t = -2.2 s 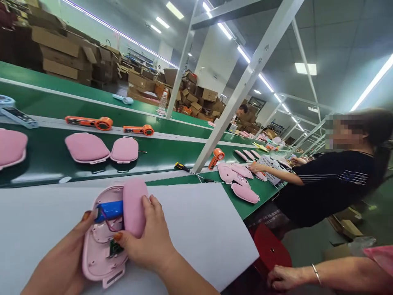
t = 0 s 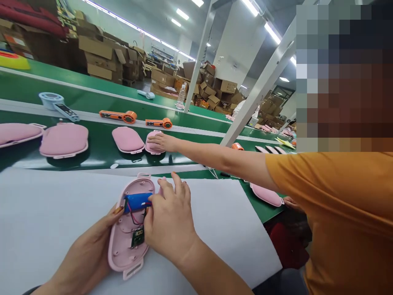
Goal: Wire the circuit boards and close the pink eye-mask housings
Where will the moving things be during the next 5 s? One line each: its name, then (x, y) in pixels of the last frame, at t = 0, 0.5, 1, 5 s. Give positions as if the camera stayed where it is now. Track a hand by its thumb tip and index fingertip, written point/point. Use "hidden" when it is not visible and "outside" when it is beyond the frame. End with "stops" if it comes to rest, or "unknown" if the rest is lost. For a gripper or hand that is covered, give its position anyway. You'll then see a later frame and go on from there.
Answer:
pink padded housing cover: hidden (150, 228) (141, 243) (160, 226)
right hand: (149, 211)/(147, 203) (146, 230)/(145, 211) (148, 253)/(146, 253) (151, 267)/(136, 268)

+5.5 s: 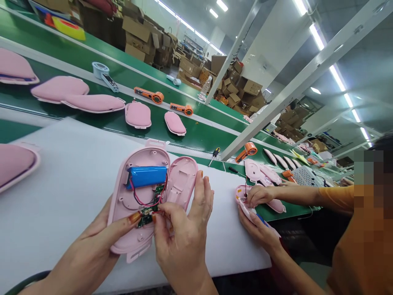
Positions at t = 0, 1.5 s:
pink padded housing cover: (179, 188) (181, 197)

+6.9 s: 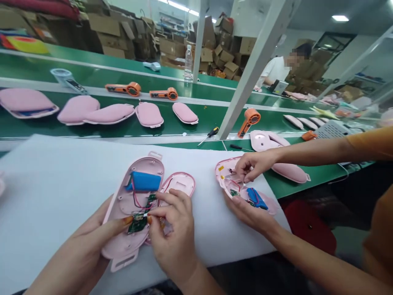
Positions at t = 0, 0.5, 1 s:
left hand: (132, 213)/(132, 189) (134, 211)/(135, 187) (137, 211)/(139, 182)
right hand: (160, 212)/(150, 215) (157, 216)/(146, 219) (154, 220)/(145, 224)

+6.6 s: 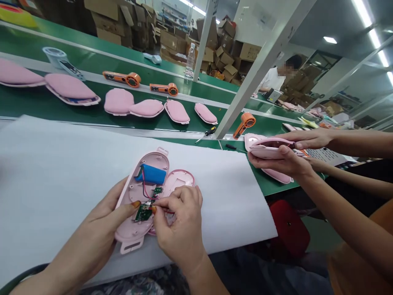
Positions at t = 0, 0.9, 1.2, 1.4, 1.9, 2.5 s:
right hand: (160, 205)/(154, 207) (163, 203)/(159, 204) (161, 205)/(156, 205) (158, 208)/(154, 207) (159, 206)/(150, 212) (158, 208)/(151, 217)

